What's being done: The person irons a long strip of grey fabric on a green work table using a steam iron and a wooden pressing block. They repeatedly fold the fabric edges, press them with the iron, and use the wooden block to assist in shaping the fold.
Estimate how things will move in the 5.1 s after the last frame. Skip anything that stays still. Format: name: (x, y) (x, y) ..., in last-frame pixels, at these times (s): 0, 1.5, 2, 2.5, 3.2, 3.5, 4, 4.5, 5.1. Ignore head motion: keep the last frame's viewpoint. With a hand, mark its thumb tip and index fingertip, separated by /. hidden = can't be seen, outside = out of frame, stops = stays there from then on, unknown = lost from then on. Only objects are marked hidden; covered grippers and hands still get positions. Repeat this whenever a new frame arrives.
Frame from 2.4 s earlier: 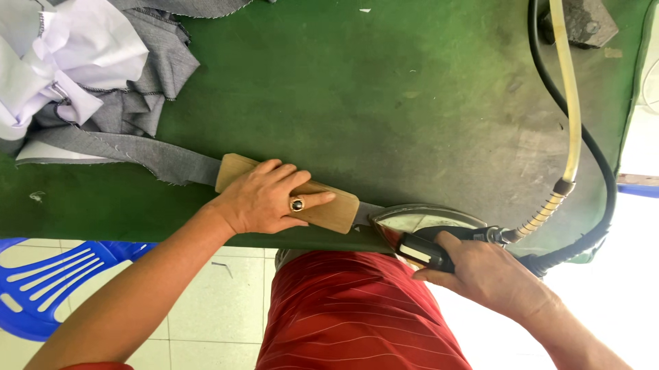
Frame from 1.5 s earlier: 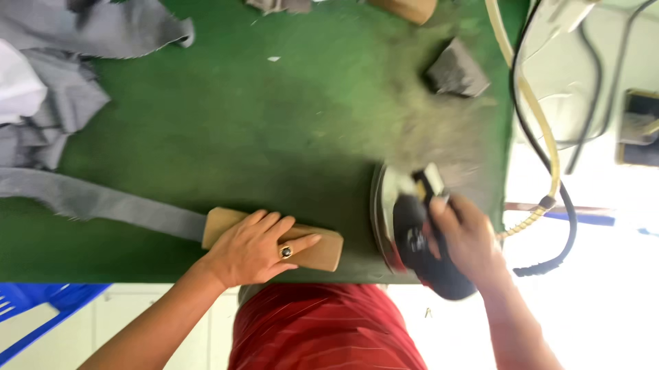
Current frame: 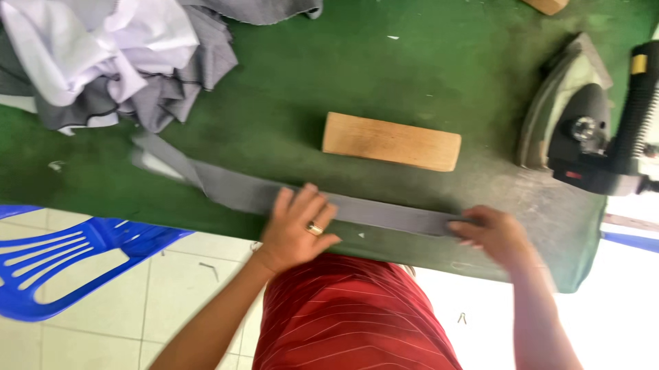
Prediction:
long grey fabric strip: (299, 201) (338, 211) (341, 212) (335, 208) (329, 209) (328, 208) (325, 207) (314, 203) (301, 202)
left hand: (341, 240)/(333, 208) (328, 227)/(330, 208) (323, 230)/(322, 207) (327, 215)/(328, 207) (313, 215)/(320, 207) (314, 215)/(320, 206) (309, 213)/(316, 207) (299, 214)/(306, 204) (276, 208)/(276, 202)
right hand: (455, 231)/(462, 223) (369, 228)/(372, 216) (443, 242)/(453, 202) (347, 227)/(342, 220) (340, 232)/(332, 221) (336, 227)/(333, 220) (340, 233)/(332, 221) (325, 246)/(308, 208) (327, 249)/(306, 214)

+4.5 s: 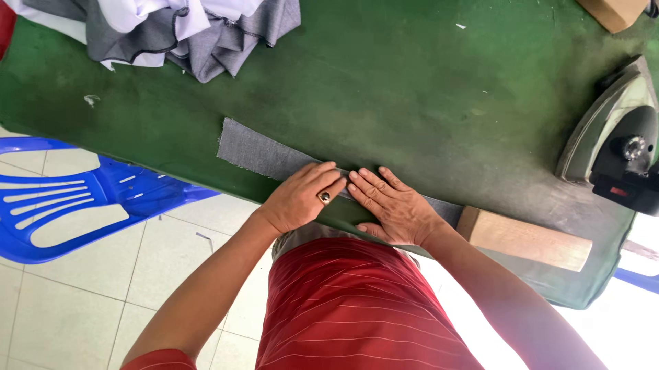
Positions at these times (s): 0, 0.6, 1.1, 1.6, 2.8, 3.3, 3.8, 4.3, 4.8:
long grey fabric strip: (348, 182) (332, 180) (327, 180) (313, 172) (319, 172) (355, 189) (358, 188) (362, 191) (361, 193)
left hand: (336, 190)/(344, 180) (313, 179)/(313, 174) (306, 180)/(309, 173) (290, 170)/(290, 164) (338, 215)/(317, 172) (343, 223)/(333, 178) (345, 226)/(344, 184) stops
right hand: (356, 226)/(347, 185) (356, 230)/(343, 190) (344, 228)/(333, 190) (331, 223)/(316, 183) (334, 220)/(316, 185) (374, 242)/(384, 199) (375, 211)/(372, 206) (399, 232)/(399, 216) outside

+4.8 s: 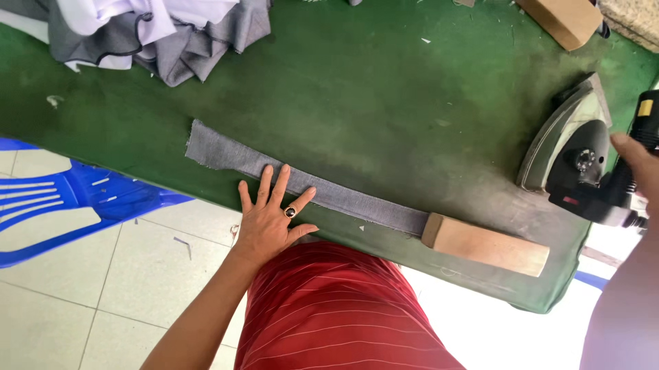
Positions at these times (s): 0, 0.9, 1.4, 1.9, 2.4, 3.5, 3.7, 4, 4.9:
steam iron: (585, 159) (384, 203) (341, 189) (331, 188) (374, 206) (371, 214) stops
long grey fabric strip: (335, 197) (304, 185) (268, 168) (244, 160) (276, 170) (265, 166) (259, 162) stops
left hand: (318, 229)/(316, 189) (318, 230)/(294, 176) (290, 199)/(257, 153) (227, 156)/(233, 141) (228, 171)/(235, 160) (216, 151)/(221, 151) (205, 146)/(214, 149) (202, 146)/(214, 146) (192, 150)/(204, 148)
right hand: (612, 133)/(626, 148) (348, 222)/(378, 208) (304, 215)/(335, 195) (295, 212)/(319, 193) (334, 233)/(359, 215) (239, 173)/(241, 167) (232, 171)/(235, 165) (228, 171)/(232, 165) (224, 173)/(227, 165)

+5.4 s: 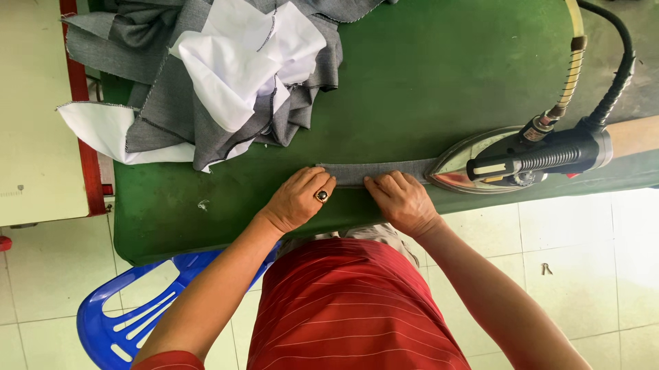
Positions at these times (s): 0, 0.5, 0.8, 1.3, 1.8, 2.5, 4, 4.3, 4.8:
long grey fabric strip: (391, 169) (391, 170) (394, 171) (397, 170) stops
left hand: (328, 183)/(333, 180) (325, 184)/(329, 186) (323, 181)/(327, 184) (325, 181)/(326, 184) (323, 190)/(325, 186) (328, 198)/(333, 185) (332, 186)/(340, 175) stops
right hand: (377, 186)/(369, 183) (371, 194)/(362, 185) (356, 198)/(350, 186) (356, 198)/(348, 185) (354, 196)/(340, 181) (352, 193)/(340, 180) (366, 187)/(365, 185) (350, 186)/(350, 184) (354, 194)/(345, 185)

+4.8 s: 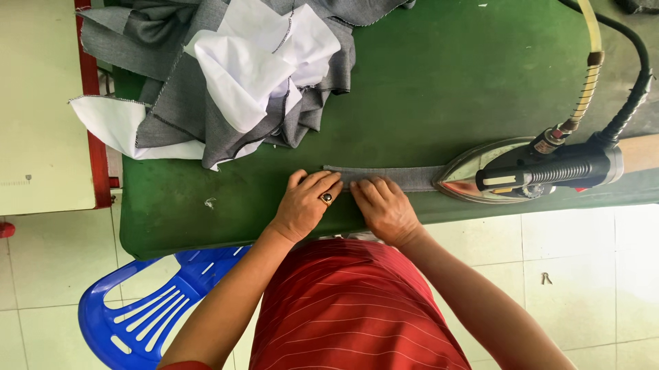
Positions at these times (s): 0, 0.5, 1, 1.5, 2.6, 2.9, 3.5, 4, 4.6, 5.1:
steam iron: (529, 169) (529, 169) (529, 169) (517, 168) (430, 189) (414, 190) (390, 189) (363, 190) (339, 194) (362, 201)
long grey fabric strip: (410, 178) (415, 180) (407, 175) (404, 174) (466, 128) (424, 141) stops
left hand: (335, 191)/(345, 183) (351, 211)/(360, 182) (366, 236)/(365, 188) (365, 237)/(365, 189) (354, 232)/(339, 176) (323, 203)/(298, 166) (283, 197)/(267, 186) (270, 207)/(234, 194) (247, 200)/(232, 187) (269, 202)/(263, 192)
right hand: (361, 198)/(353, 189) (357, 206)/(351, 189) (382, 209)/(397, 186) (498, 194)/(512, 157) (391, 218)/(410, 186) (371, 219)/(394, 188) (343, 218)/(370, 191) (313, 222)/(343, 191) (283, 222)/(317, 195) (309, 233)/(342, 205)

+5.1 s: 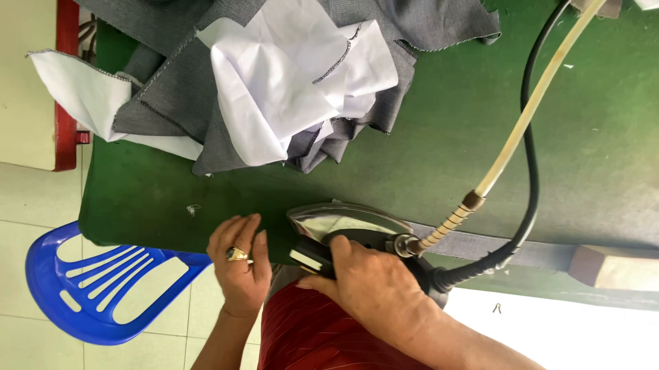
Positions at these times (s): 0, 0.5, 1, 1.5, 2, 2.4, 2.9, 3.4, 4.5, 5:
steam iron: (366, 252) (404, 253) (418, 252) (405, 246) (380, 238) (360, 239) (373, 242) (400, 245) (387, 243) (384, 242)
left hand: (262, 233)/(258, 219) (303, 233)/(298, 221) (318, 234)/(311, 228) (300, 236)/(296, 230) (286, 244)/(282, 239) (282, 250)/(279, 242) (304, 250)/(300, 239) (319, 237)/(301, 209) (319, 249)/(288, 210) (314, 237)/(294, 210)
right hand: (299, 285)/(344, 260) (346, 289)/(387, 260) (369, 271)/(406, 253) (357, 259)/(396, 237) (328, 250)/(372, 235) (304, 252)/(345, 234) (317, 255)/(355, 238) (345, 250)/(385, 233) (324, 263)/(361, 240) (323, 262)/(360, 239)

